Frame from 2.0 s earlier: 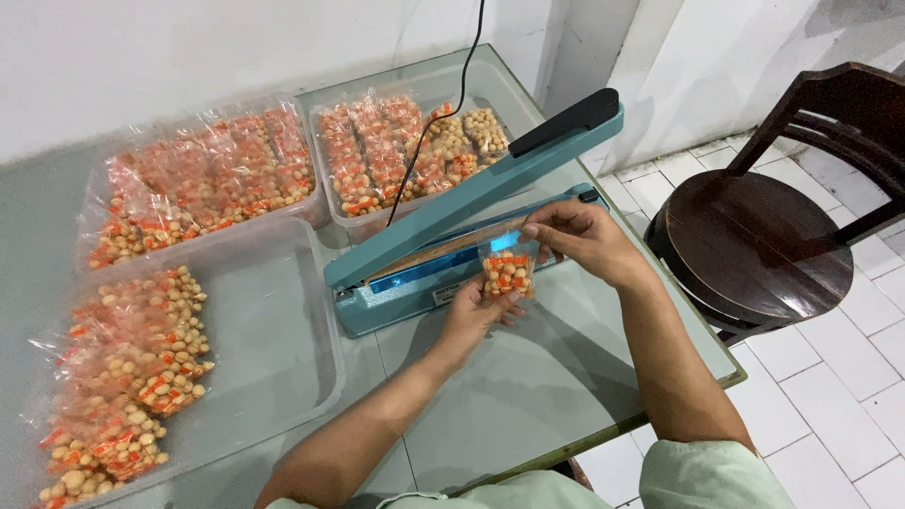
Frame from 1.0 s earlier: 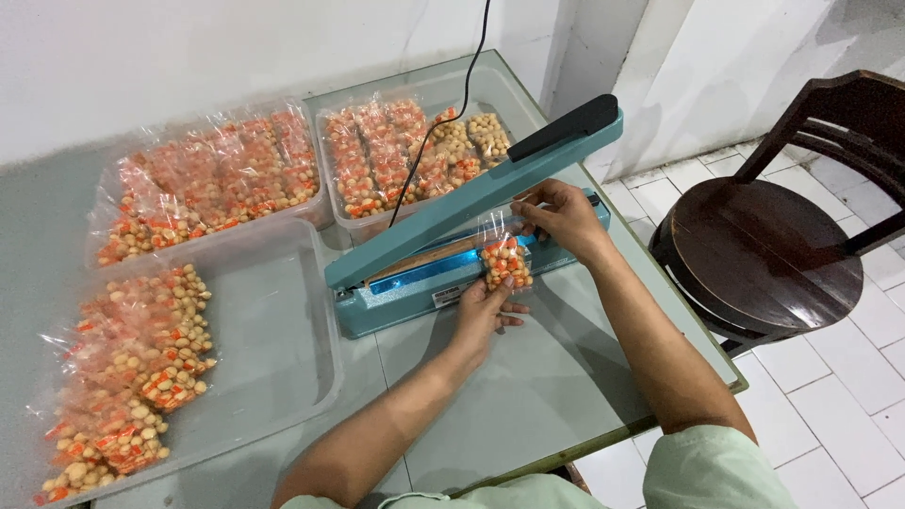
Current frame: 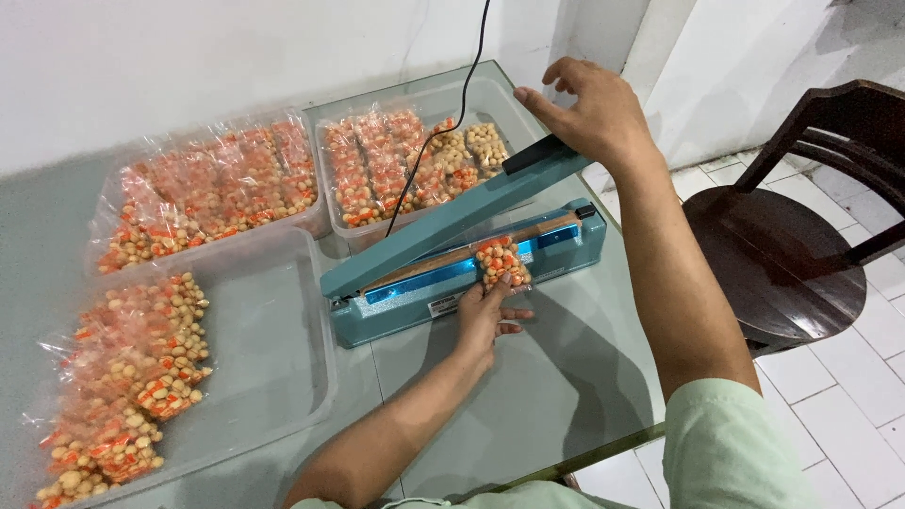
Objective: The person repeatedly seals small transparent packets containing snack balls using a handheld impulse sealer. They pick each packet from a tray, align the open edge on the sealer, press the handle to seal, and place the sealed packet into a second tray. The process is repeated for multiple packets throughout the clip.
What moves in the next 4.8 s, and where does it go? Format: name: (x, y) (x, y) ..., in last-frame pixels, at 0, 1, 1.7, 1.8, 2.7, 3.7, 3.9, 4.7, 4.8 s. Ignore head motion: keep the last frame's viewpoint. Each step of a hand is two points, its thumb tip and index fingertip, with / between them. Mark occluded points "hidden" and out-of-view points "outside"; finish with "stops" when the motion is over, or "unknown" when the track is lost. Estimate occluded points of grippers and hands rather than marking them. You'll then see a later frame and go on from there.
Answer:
teal impulse sealer lever with black grip: (474, 206) (467, 228) (468, 238) stops
right hand: (520, 93)/(546, 85) (544, 158)/(548, 151) (544, 170)/(548, 167) (544, 171)/(548, 167) (540, 176)/(554, 178) (543, 179)/(546, 182) (539, 173)/(544, 180) stops

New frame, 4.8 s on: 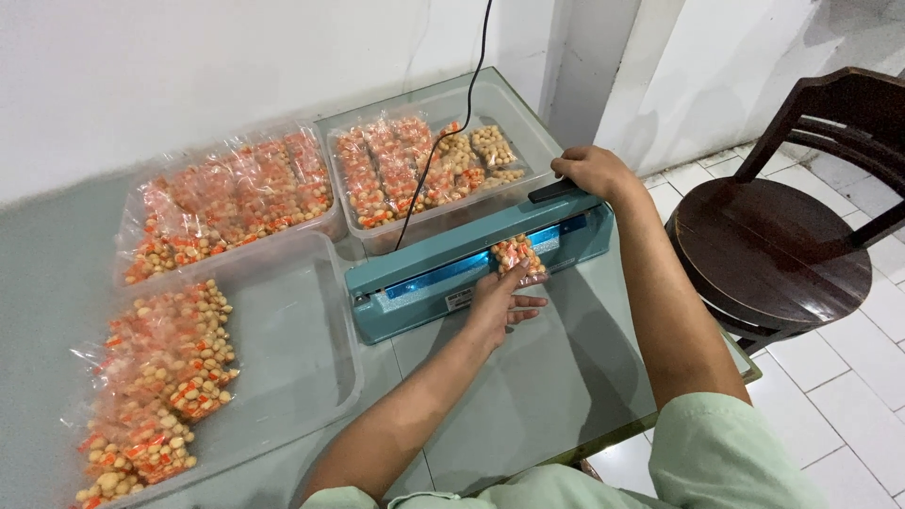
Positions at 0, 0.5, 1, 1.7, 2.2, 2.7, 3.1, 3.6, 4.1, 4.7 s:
small clear packet of snack balls: (519, 259) (518, 259) (515, 256) (519, 257) (517, 255) (533, 267) (481, 285) (378, 303) (369, 290) (365, 293)
teal impulse sealer lever with black grip: (479, 235) (482, 231) (487, 208) (491, 198) stops
left hand: (527, 262)/(522, 274) (528, 266)/(524, 278) (525, 269)/(530, 273) (532, 268)/(526, 277) (532, 265)/(526, 276) (548, 287)/(538, 279) (466, 295)/(451, 250) (345, 276)/(344, 284) (328, 272)/(325, 287) (321, 280)/(322, 283)
right hand: (548, 165)/(553, 174) (557, 150)/(563, 148) (549, 75)/(560, 78) (515, 222)/(516, 222) (511, 218)/(509, 219) (540, 231)/(532, 230) (497, 247)/(482, 242) (372, 336)/(355, 288) (364, 327)/(356, 294) (360, 326)/(355, 296)

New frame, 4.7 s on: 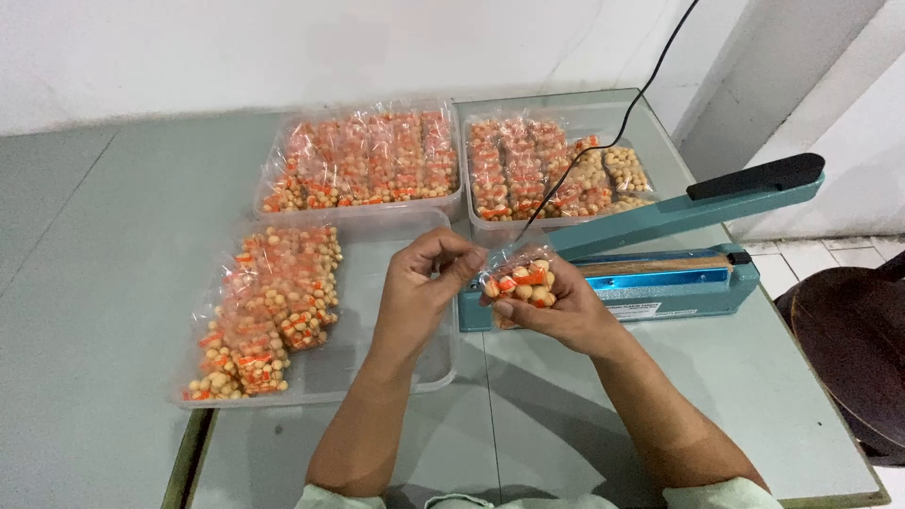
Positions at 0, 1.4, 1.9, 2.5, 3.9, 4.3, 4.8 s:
small clear packet of snack balls: (518, 279) (485, 272) (494, 267) (493, 269) (571, 278) (602, 287) (635, 293)
teal impulse sealer lever with black grip: (655, 218) (655, 218) (655, 218) (655, 218) (655, 218) (655, 218) (636, 221)
left hand: (486, 255)/(484, 258) (462, 248)/(467, 257) (474, 256)/(473, 255) (470, 255)/(470, 255) (568, 309)/(570, 284) (611, 312)/(606, 295) (645, 306)/(637, 310)
right hand: (499, 308)/(501, 279) (568, 245)/(525, 247) (545, 263)/(534, 252) (532, 281)/(540, 248) (628, 245)/(611, 246) (700, 223)/(669, 226) (825, 122)/(822, 117)

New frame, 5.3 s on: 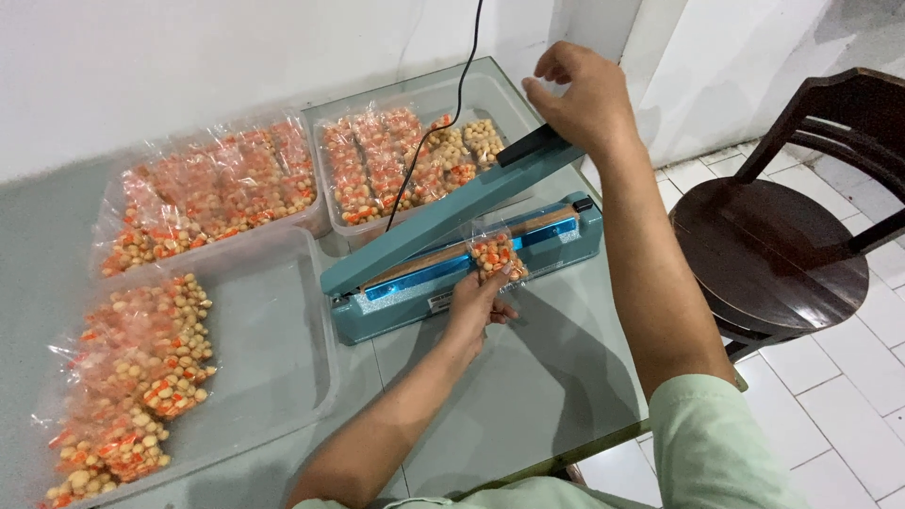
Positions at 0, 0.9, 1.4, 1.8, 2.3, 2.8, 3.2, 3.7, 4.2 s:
teal impulse sealer lever with black grip: (471, 199) (465, 230) stops
right hand: (526, 80)/(539, 74) (536, 151)/(546, 152) (537, 154)/(546, 158) (535, 154)/(547, 161) (534, 156)/(546, 162) stops

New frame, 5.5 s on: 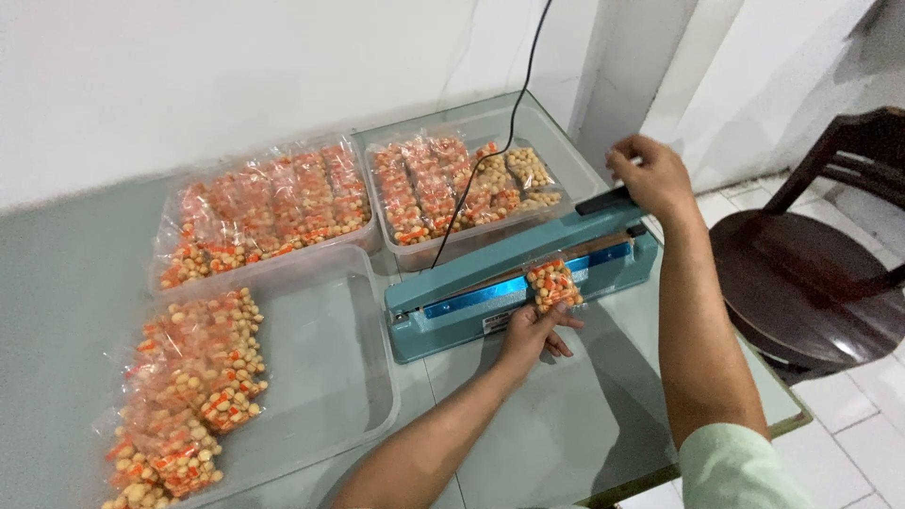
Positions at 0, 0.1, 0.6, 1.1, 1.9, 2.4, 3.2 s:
small clear packet of snack balls: (552, 283) (552, 283) (554, 282) (554, 285) (552, 282) (547, 283) (568, 298)
teal impulse sealer lever with black grip: (523, 247) (528, 242) (540, 222) stops
left hand: (562, 306)/(565, 315) (563, 308)/(565, 317) (563, 310)/(565, 316) (564, 307)/(565, 315) (561, 302)/(563, 310) (554, 302)/(565, 313) (525, 302)/(538, 298)
right hand: (610, 155)/(611, 153) (619, 137)/(620, 133) (641, 209)/(648, 193) (556, 242)/(554, 243) (549, 240)/(547, 237) (558, 281)/(565, 281) (568, 299)/(558, 291)

